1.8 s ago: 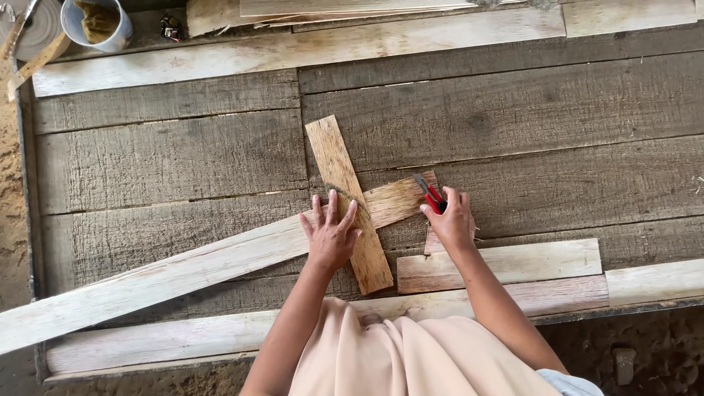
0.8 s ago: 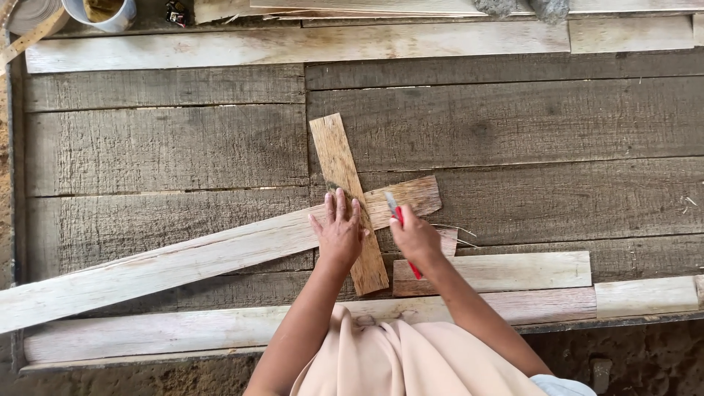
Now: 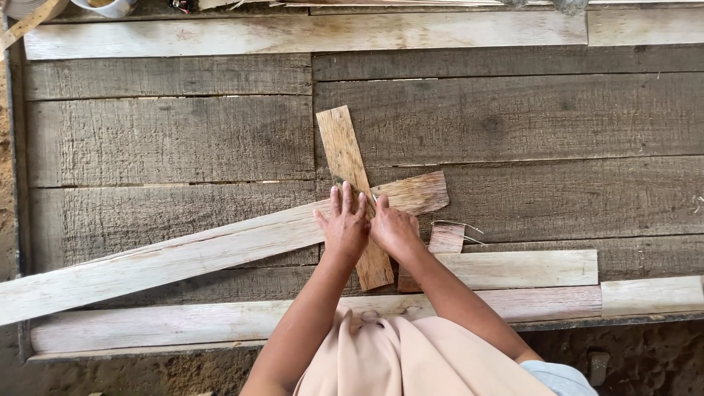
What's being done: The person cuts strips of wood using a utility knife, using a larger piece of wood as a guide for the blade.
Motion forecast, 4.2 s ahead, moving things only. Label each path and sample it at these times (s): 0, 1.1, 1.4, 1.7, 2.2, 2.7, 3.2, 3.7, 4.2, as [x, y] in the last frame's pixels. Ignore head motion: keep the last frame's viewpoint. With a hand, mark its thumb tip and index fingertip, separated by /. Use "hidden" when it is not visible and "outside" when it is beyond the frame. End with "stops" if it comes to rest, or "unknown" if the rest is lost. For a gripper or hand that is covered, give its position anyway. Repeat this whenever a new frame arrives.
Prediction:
red utility knife: [380, 207] [378, 202] [380, 209] [382, 225] [386, 218] [378, 204] [385, 230] [384, 204] [376, 202]
long pale wood strip: [192, 253] [185, 256] [188, 254] [185, 255] [185, 256] [182, 256] [179, 257] [183, 255] [184, 254]
right hand: [375, 220]/[380, 213] [377, 214]/[381, 208] [375, 216]/[382, 206] [386, 239]/[389, 234] [385, 230]/[391, 225] [373, 216]/[379, 208] [378, 242]/[389, 239] [379, 216]/[386, 212] [373, 216]/[378, 210]

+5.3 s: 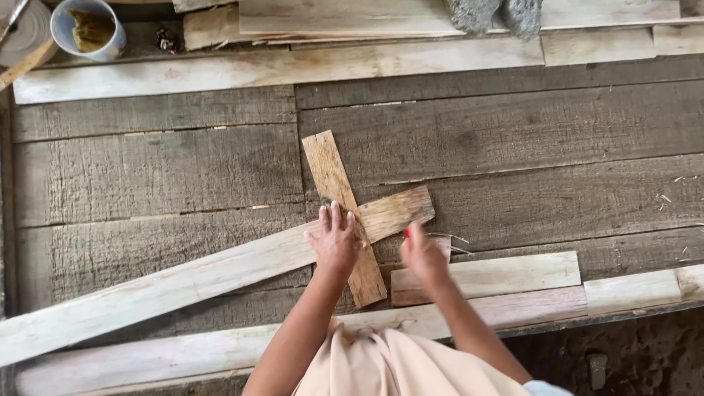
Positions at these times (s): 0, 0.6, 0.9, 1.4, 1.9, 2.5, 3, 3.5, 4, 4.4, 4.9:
red utility knife: [408, 235] [422, 218] [491, 215] [367, 220] [369, 247] [413, 250] [399, 239] [253, 270] [181, 243] [205, 234] [181, 124]
short brown wooden guide board: [344, 219] [344, 219] [345, 219] [345, 219] [343, 220] [408, 177] [379, 191] [386, 180] stops
long pale wood strip: [185, 284] [173, 287] [175, 286] [171, 286] [163, 292] [145, 299] [121, 343] [206, 302] [83, 310] [70, 279] [85, 244]
brownish wood offcut: [396, 212] [386, 218] [443, 187] stops
left hand: [362, 246]/[352, 218] [363, 248]/[352, 219] [363, 246]/[352, 219] [362, 245]/[353, 218] [338, 254]/[344, 222] [255, 283]/[243, 243] [230, 277]/[189, 220] [241, 341]/[164, 307] [126, 339]/[74, 323] [103, 309]/[62, 292] [116, 303]/[76, 288]
right hand: [408, 244]/[408, 237] [408, 225]/[414, 223] [476, 199]/[490, 202] [366, 229]/[372, 231] [350, 272]/[377, 245] [393, 235]/[407, 228] [382, 228]/[398, 217] [220, 255]/[236, 250] [150, 231]/[157, 226] [189, 225]/[195, 218] [177, 127]/[186, 126]

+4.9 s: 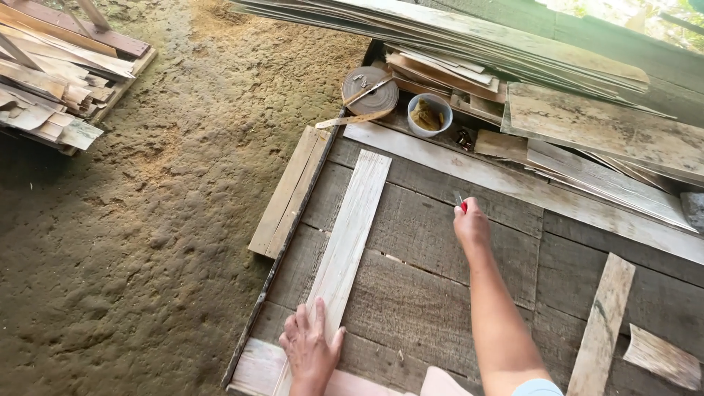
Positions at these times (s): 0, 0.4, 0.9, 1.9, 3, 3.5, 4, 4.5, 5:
red utility knife: [463, 207] [471, 186] [467, 186] [399, 224] [384, 223] [384, 222] [380, 227] [383, 225] [391, 233]
long pale wood strip: [342, 264] [344, 253] [345, 253] [344, 256] [346, 259] [343, 268] [325, 325] [318, 348] [317, 351]
long whitish wood strip with a reddish spot: [536, 189] [532, 192] [526, 188] [509, 192] stops
left hand: [343, 330]/[318, 300] [347, 328]/[320, 297] [347, 325]/[321, 298] [343, 325]/[320, 294] [349, 323]/[325, 293] [353, 324]/[325, 293] [335, 371]/[305, 346] [336, 379]/[307, 360] [332, 378]/[307, 360]
right hand: [459, 208]/[463, 209] [470, 191]/[472, 189] [464, 190]/[465, 196] [394, 226]/[394, 207] [378, 230]/[380, 208] [377, 230]/[379, 207] [367, 233]/[379, 213] [370, 237]/[381, 216] [383, 239]/[388, 217]

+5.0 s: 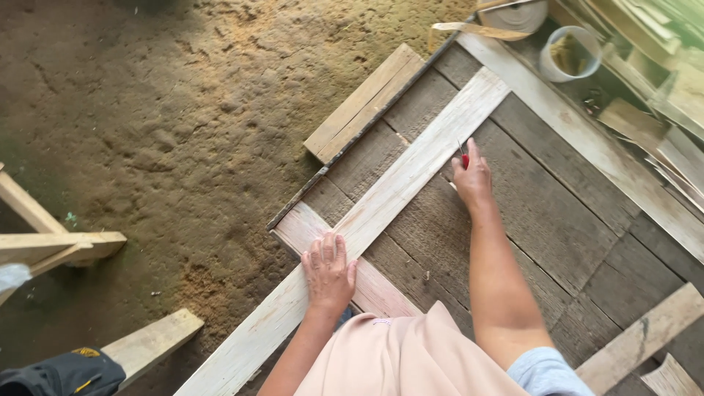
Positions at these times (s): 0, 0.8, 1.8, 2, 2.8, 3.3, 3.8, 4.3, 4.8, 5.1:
red utility knife: [464, 161] [620, 365] [408, 280] [409, 291] [407, 320] stops
short brown wooden guide board: [640, 341] [632, 343] [376, 246] [367, 251] [356, 277] stops
long pale wood strip: [350, 236] [351, 236] [331, 252] [328, 252] [335, 243] [334, 247] [336, 244] stops
left hand: [355, 263]/[340, 238] [352, 265]/[335, 235] [347, 266]/[340, 245] [342, 270]/[332, 244] [345, 272]/[333, 246] [349, 270]/[333, 242] stops
right hand: [454, 162]/[468, 144] [593, 347]/[626, 368] [395, 294]/[410, 252] [395, 305]/[408, 259] [390, 332]/[395, 284] stops

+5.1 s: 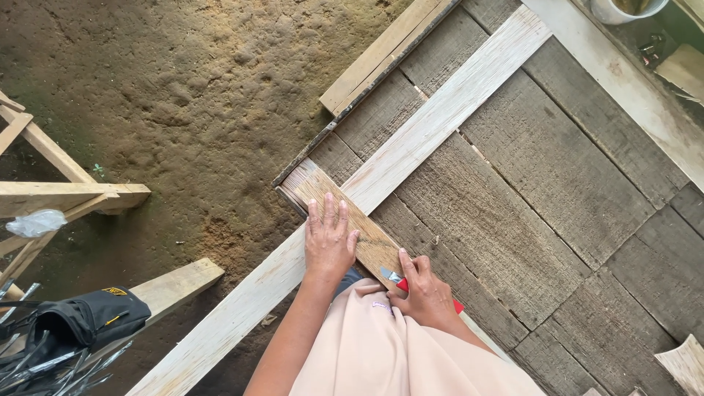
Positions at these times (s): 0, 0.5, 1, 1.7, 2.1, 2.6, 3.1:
red utility knife: [412, 287] [413, 287] [413, 243] [361, 207] [364, 225] stops
long pale wood strip: [345, 204] [346, 205] [341, 210] [333, 213] stops
right hand: [390, 296]/[403, 252] [390, 295]/[402, 254] [403, 251]/[409, 240] [356, 216]/[364, 210] [356, 248]/[364, 212] stops

